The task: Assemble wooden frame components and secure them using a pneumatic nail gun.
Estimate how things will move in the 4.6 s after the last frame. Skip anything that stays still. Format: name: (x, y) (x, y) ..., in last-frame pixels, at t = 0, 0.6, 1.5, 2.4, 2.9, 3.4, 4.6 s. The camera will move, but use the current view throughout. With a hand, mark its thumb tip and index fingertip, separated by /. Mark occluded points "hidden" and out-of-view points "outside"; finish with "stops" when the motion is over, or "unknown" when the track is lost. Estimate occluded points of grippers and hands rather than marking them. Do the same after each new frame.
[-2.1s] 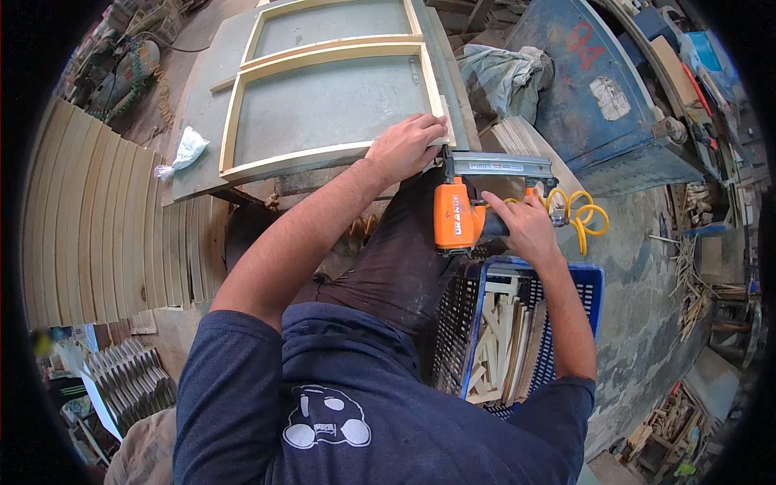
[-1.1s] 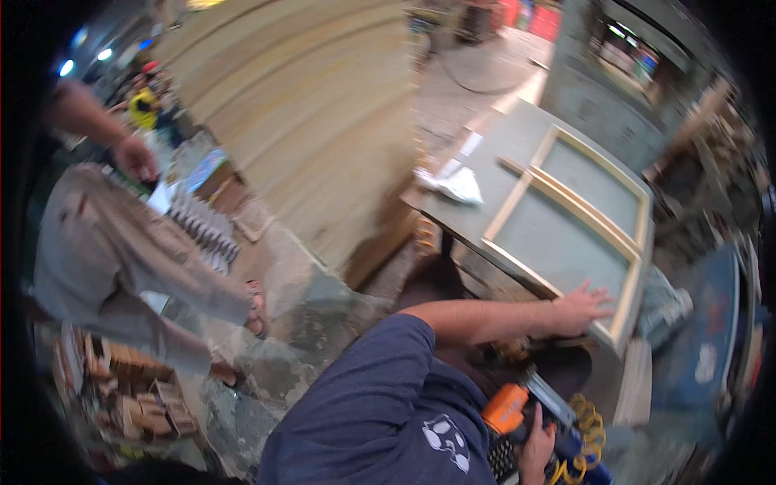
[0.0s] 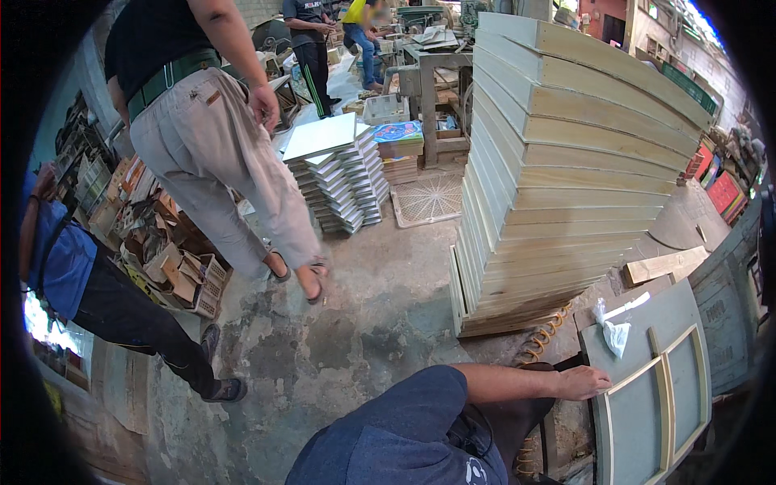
right hand: outside/(588, 478) (603, 406)/(620, 389) (595, 406)/(604, 395) (602, 393)/(600, 396) (602, 393)/(599, 397) (603, 392)/(600, 396) outside

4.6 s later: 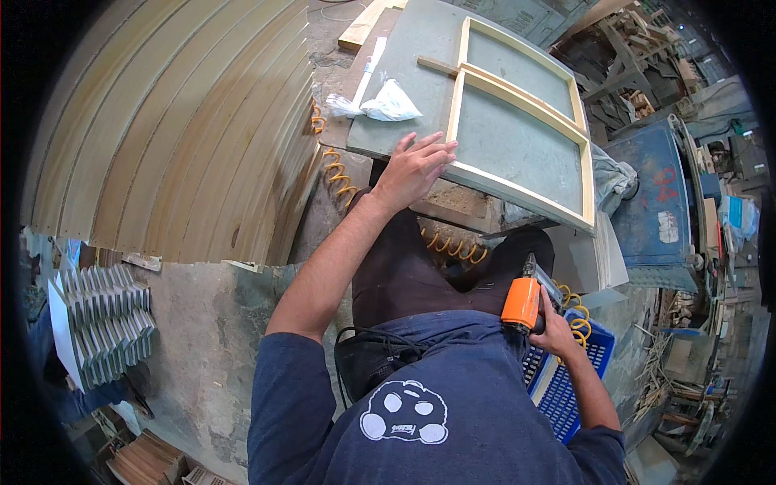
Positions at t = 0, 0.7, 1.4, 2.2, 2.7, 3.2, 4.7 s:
orange pneumatic nail gun: (530, 304) (483, 255) (464, 232) stops
right hand: (531, 335)/(544, 284) (495, 287)/(495, 238) (482, 262)/(472, 220) (481, 263)/(470, 221) unknown

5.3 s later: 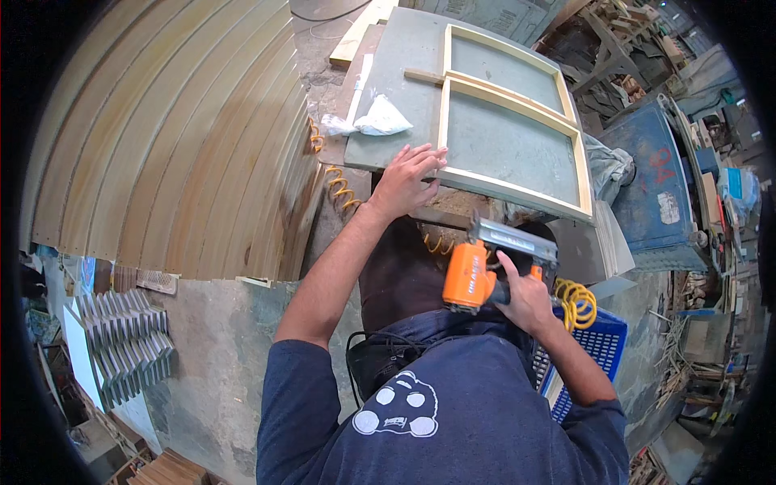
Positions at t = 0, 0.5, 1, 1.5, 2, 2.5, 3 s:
orange pneumatic nail gun: (489, 269) (521, 302) (511, 303) (507, 307) stops
rectangular light wooden frame: (513, 143) (523, 150) (527, 151) (550, 72) (518, 64) stops
left hand: (437, 182)/(443, 164) (452, 187)/(455, 165) (498, 198)/(506, 187) (515, 101)/(523, 93) (497, 81)/(502, 75) (498, 90)/(503, 84) (498, 98)/(500, 88)
right hand: (500, 303)/(505, 251) (519, 336)/(542, 286) (506, 339)/(533, 289) (505, 345)/(527, 293) (502, 346)/(524, 295) (501, 347)/(526, 295) (500, 340)/(524, 295)

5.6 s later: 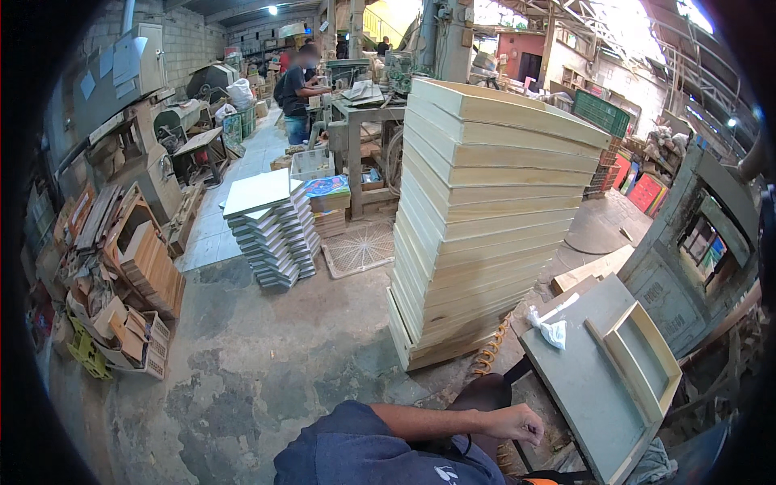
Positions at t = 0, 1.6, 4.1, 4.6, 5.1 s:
left hand: (535, 443)/(537, 440) (522, 454)/(527, 451) (507, 451)/(513, 449) (497, 450)/(503, 448) (513, 453)/(518, 455)

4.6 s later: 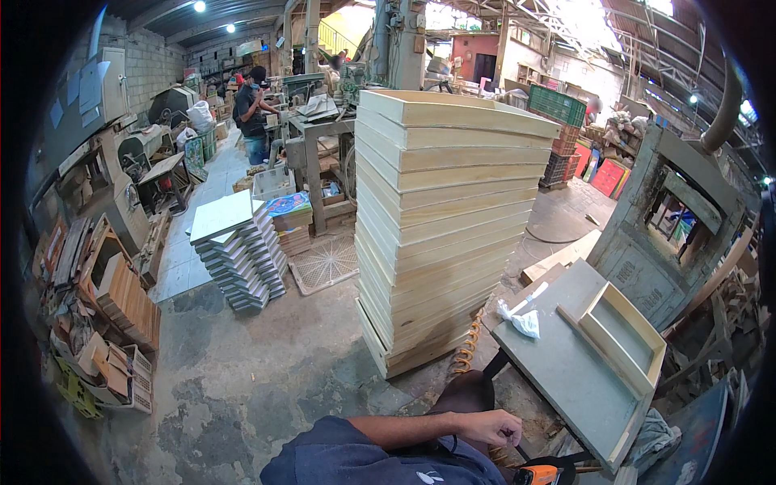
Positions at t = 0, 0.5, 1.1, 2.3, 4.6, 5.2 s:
left hand: (505, 445)/(511, 443) (521, 448)/(527, 449) (532, 444)/(536, 444) (531, 452)/(535, 447) (534, 450)/(534, 446) (515, 447)/(515, 446)
right hand: (505, 424)/(527, 411) outside outside outside unknown

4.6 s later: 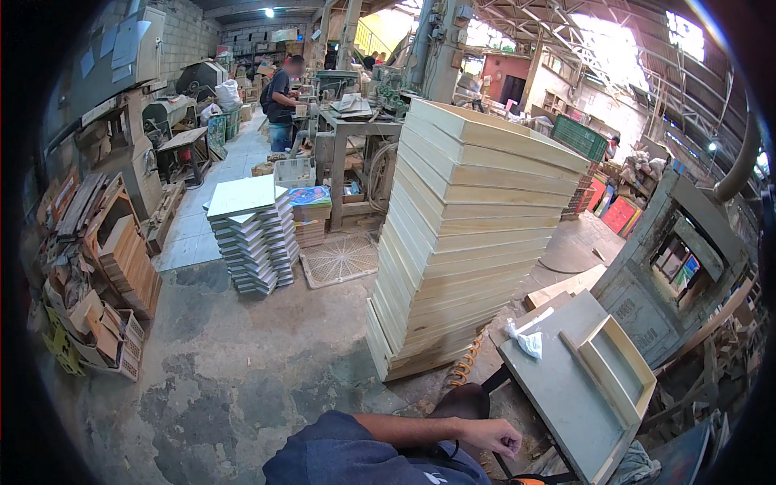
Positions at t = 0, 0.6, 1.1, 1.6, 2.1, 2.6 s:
left hand: (510, 457)/(510, 454) (491, 455)/(490, 453) (447, 431)/(440, 439) (442, 435)/(428, 445) (438, 440)/(427, 439) (442, 442)/(426, 437)

